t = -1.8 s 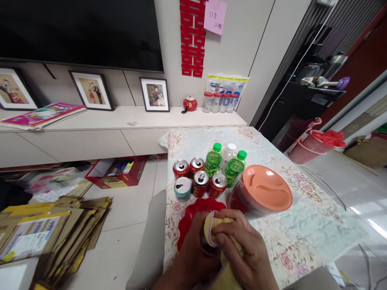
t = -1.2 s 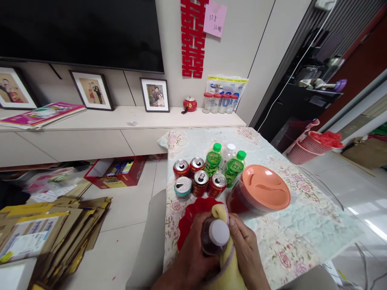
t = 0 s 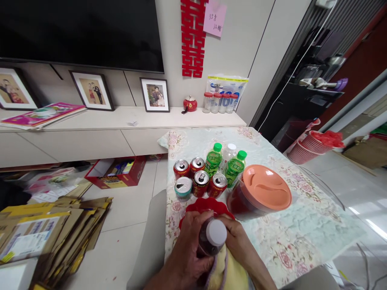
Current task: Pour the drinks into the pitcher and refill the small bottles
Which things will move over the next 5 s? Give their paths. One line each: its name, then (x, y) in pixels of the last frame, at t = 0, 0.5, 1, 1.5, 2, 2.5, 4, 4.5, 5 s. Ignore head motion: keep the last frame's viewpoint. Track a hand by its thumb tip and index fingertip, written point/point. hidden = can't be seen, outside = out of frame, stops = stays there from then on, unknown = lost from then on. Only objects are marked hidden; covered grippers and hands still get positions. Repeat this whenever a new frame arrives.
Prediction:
yellow cloth with purple trim: (227, 271) (225, 260) (225, 270) (226, 261) (225, 271) (228, 268) (223, 270) (223, 269) (222, 266)
left hand: (220, 255)/(214, 215) (211, 250)/(212, 219) (201, 261)/(214, 214) (204, 249)/(215, 217) (209, 250)/(214, 215) (219, 267)/(216, 211) (215, 252)/(216, 215) (214, 249)/(217, 211) (210, 247)/(211, 211)
right hand: (215, 224)/(210, 232) (225, 223)/(216, 225) (214, 225)/(213, 235) (224, 216)/(215, 221) (217, 224)/(213, 233) (223, 220)/(215, 225) (219, 224)/(216, 233) (221, 225)/(217, 231) (225, 223)/(217, 223)

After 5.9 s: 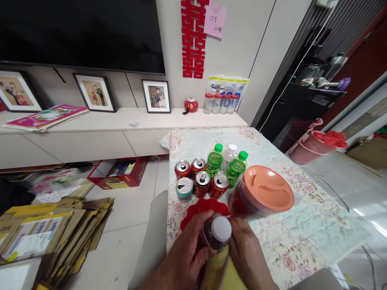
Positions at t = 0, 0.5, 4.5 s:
yellow cloth with purple trim: (222, 270) (223, 268) (230, 265)
left hand: (209, 248)/(212, 215) (200, 231)/(209, 210) (187, 237)/(200, 252)
right hand: (230, 228)/(219, 225) (234, 228)/(226, 224) (251, 239)/(248, 258)

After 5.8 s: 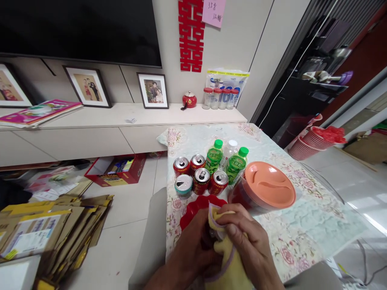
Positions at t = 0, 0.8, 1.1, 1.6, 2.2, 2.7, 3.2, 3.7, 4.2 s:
yellow cloth with purple trim: (227, 252) (222, 269) (224, 260) (229, 266) (229, 261) (229, 266) (228, 265) (230, 261) (226, 263)
left hand: (226, 257)/(224, 220) (218, 259)/(210, 209) (219, 254)/(209, 206) (210, 254)/(218, 215) (202, 240)/(217, 216) (202, 236)/(213, 221) (214, 253)/(212, 214) (208, 249)/(211, 222) (201, 240)/(206, 213)
right hand: (228, 222)/(217, 227) (212, 221)/(208, 224) (227, 220)/(217, 216) (221, 210)/(214, 221) (232, 222)/(220, 220) (221, 212)/(214, 222) (226, 216)/(215, 217) (223, 209)/(211, 215) (223, 212)/(214, 219)

